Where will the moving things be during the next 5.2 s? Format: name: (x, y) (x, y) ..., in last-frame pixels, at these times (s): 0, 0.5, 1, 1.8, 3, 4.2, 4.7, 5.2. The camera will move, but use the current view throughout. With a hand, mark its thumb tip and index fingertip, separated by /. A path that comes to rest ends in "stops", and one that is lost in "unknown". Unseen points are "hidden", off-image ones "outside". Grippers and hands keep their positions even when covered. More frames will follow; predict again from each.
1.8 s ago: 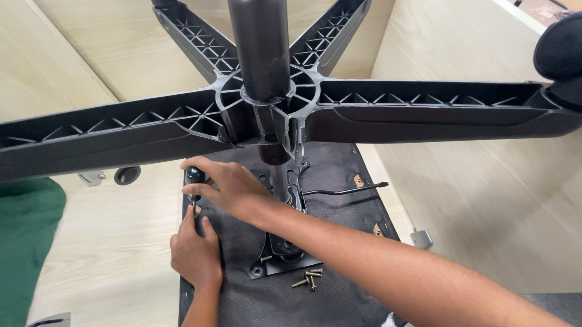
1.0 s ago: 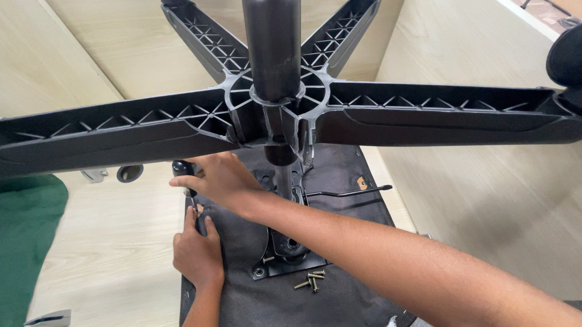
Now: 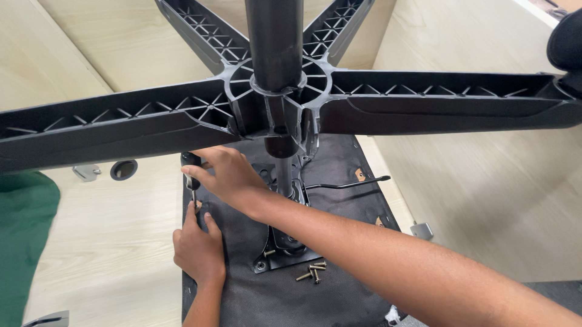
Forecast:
black-handled screwdriver: (191, 173) (192, 172) (182, 171) (179, 176) (181, 174) (176, 178) (174, 177) (160, 170)
left hand: (207, 217)/(193, 205) (207, 216)/(192, 206) (205, 214)/(190, 205) (207, 211)/(187, 204) (207, 211)/(188, 203) (207, 211)/(189, 202) (193, 202)/(181, 196) (183, 195)/(183, 194)
right hand: (185, 170)/(192, 169) (187, 168)/(194, 153) (176, 160)/(192, 179) (157, 160)/(166, 157) (165, 151)/(168, 152) (155, 164)/(162, 166) (159, 164)/(161, 160) (134, 177)/(128, 163)

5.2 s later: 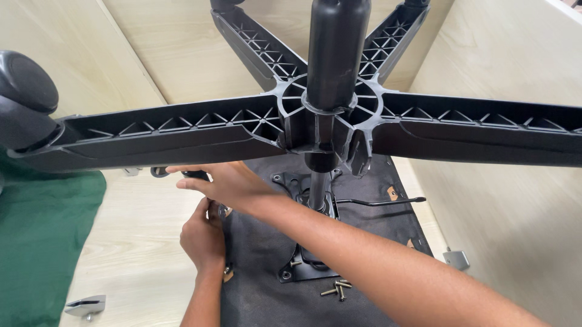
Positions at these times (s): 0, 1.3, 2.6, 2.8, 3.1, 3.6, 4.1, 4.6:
black-handled screwdriver: (199, 179) (215, 185) (213, 178) (216, 178) (222, 176) (223, 177) (221, 174) (217, 175)
left hand: (214, 203)/(213, 202) (247, 225)/(215, 216) (246, 225)/(215, 213) stops
right hand: (176, 185)/(171, 171) (211, 170)/(218, 182) (202, 182)/(211, 173) (214, 176)/(223, 188) (208, 177)/(226, 177) (215, 174)/(227, 174) (210, 177)/(227, 171) (206, 179)/(217, 173)

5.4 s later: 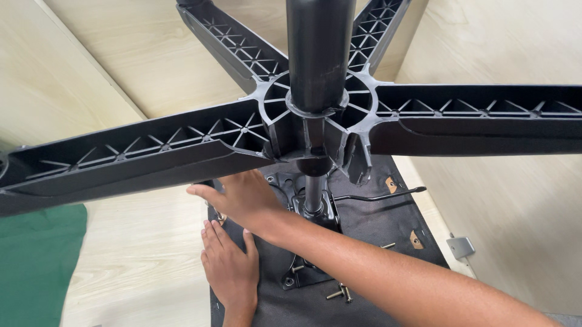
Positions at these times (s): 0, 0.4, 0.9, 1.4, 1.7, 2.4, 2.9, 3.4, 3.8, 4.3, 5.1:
black-handled screwdriver: (206, 187) (204, 187) (200, 189) (200, 191) (198, 190) (203, 194) (203, 193) (207, 189) (204, 197) (206, 191) (212, 199)
right hand: (191, 192)/(206, 184) (190, 195)/(200, 187) (181, 196)/(200, 186) (187, 200)/(202, 197) (190, 195)/(193, 191) (187, 200)/(195, 195) (192, 201)/(197, 196) (196, 192)/(200, 185) (188, 207)/(194, 193) (196, 196)/(202, 188) (197, 209)/(201, 187)

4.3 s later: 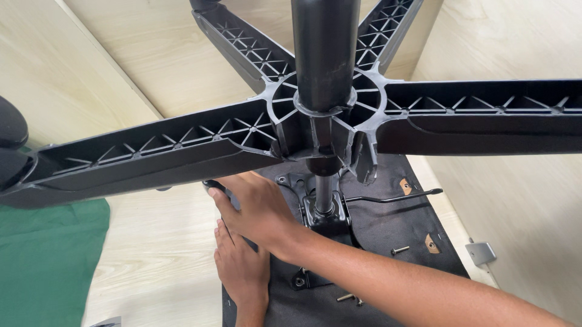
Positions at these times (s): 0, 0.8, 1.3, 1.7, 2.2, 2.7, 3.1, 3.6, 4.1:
black-handled screwdriver: (216, 188) (222, 196) (226, 195) (225, 191) (225, 191) (227, 188) (222, 187) stops
right hand: (207, 192)/(213, 185) (208, 205)/(212, 184) (217, 202)/(213, 186) (217, 197)/(218, 174) (215, 197)/(219, 182) (217, 190)/(224, 175) (216, 192)/(217, 177) (206, 196)/(200, 178) (208, 199)/(218, 185)

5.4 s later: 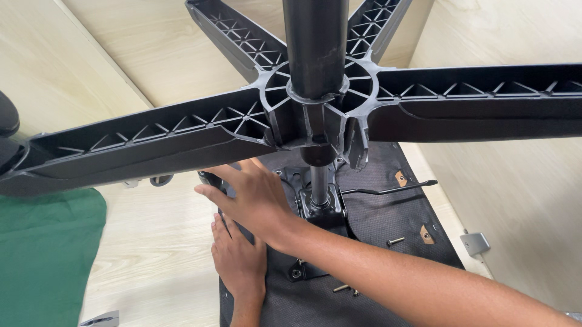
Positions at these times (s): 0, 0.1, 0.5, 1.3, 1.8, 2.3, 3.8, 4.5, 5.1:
right hand: (205, 194)/(214, 178) (205, 190)/(211, 175) (209, 190)/(217, 176) (204, 193)/(212, 178) (198, 186)/(199, 168) (203, 177)/(204, 165) (192, 188)/(202, 175) (200, 184)/(215, 180) (197, 182)/(206, 178)

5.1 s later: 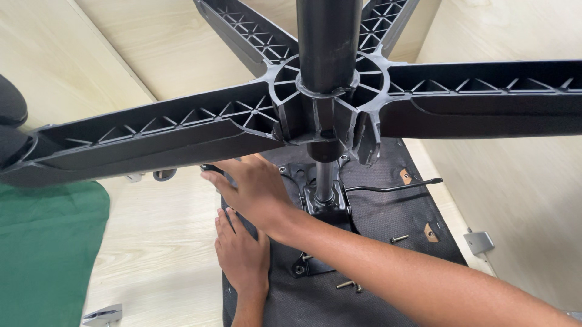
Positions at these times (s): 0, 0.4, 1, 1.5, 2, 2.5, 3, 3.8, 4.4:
right hand: (204, 176)/(212, 173) (201, 181)/(215, 174) (207, 175)/(214, 172) (207, 184)/(219, 171) (204, 182)/(213, 171) (209, 175)/(217, 169) (208, 172)/(217, 174) (211, 177)/(215, 163) (215, 174)/(224, 168)

